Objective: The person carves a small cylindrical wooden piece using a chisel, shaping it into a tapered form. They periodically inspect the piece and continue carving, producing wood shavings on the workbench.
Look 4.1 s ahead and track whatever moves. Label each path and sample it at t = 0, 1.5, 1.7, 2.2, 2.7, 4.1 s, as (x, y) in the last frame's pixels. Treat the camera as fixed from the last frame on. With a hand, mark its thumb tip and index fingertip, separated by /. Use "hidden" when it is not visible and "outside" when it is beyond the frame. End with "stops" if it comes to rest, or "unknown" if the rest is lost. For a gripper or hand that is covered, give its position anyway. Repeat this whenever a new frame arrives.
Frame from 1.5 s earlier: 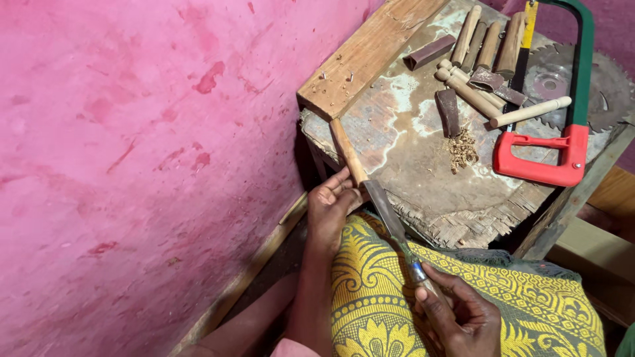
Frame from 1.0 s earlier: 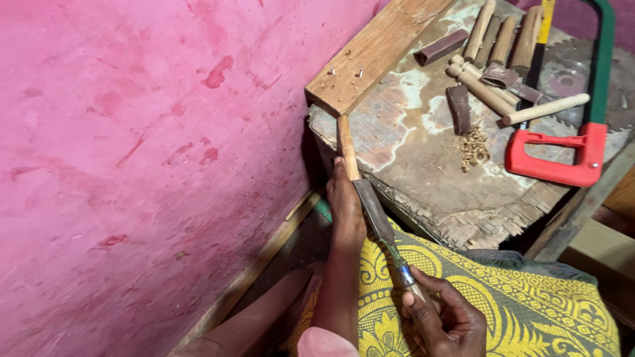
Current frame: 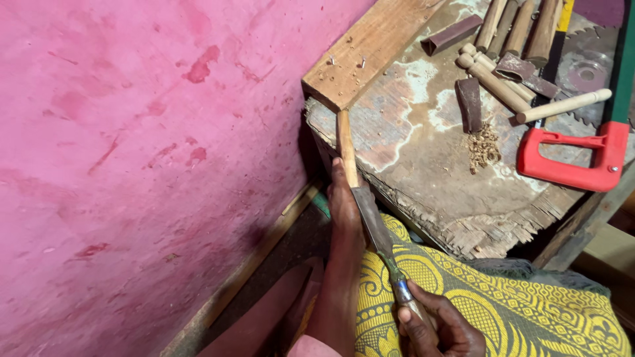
wood-handled steel chisel: (392, 268) (413, 248) (412, 256) (402, 264) (399, 264) (421, 224)
left hand: (333, 162)/(359, 181) (341, 153)/(355, 184) (340, 153)/(356, 179) (336, 157)/(360, 170) (338, 158)/(359, 179) (346, 163)/(365, 174)
right hand: (405, 311)/(410, 289) (419, 300)/(426, 274) (420, 305)/(425, 280) (413, 311)/(417, 285) (411, 309)/(415, 285) (419, 267)/(425, 243)

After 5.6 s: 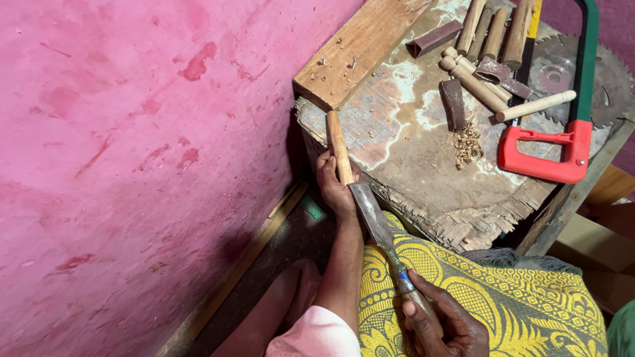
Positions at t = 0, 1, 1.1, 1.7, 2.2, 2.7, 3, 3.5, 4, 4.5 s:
small light wooden dowel: (339, 148) (341, 148) (342, 148) (341, 150) (340, 151) (341, 152) (339, 152) (333, 148) (323, 153) (324, 151)
wood-handled steel chisel: (394, 259) (395, 261) (391, 247) (397, 265) (394, 270) (394, 271) (391, 268) (382, 260) (386, 253) (375, 266)
left hand: (328, 159)/(338, 151) (338, 172)/(341, 163) (336, 169)/(343, 163) (328, 167)/(337, 156) (345, 162)/(336, 165) (329, 174)/(336, 160) (335, 170)/(336, 161) (337, 166)/(334, 162) (309, 171)/(321, 159) (316, 167)/(325, 152)
right hand: (409, 307)/(414, 279) (410, 304)/(409, 279) (406, 287)/(406, 266) (414, 308)/(419, 284) (408, 316)/(414, 288) (408, 315)/(410, 290) (406, 309)/(409, 287) (393, 302)/(392, 278) (392, 297)/(394, 276) (389, 312)/(388, 283)

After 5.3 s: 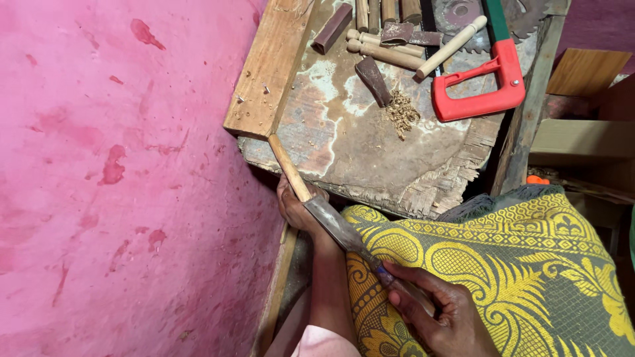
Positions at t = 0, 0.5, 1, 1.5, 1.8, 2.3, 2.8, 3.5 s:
wood-handled steel chisel: (368, 257) (368, 256) (373, 258) (371, 255) (378, 246) (375, 257) (374, 258) (380, 264)
left hand: (286, 188)/(291, 169) (287, 187)/(288, 169) (295, 188)/(296, 173) (304, 180)/(298, 178) (288, 186)/(292, 170) (287, 185)/(292, 168) (288, 184)/(291, 168) (295, 188)/(295, 174)
right hand: (397, 297)/(389, 270) (398, 298)/(390, 269) (395, 298)/(392, 274) (390, 289)/(389, 268) (400, 287)/(396, 265) (399, 299)/(394, 273) (397, 298)/(394, 272) (400, 300)/(401, 279)

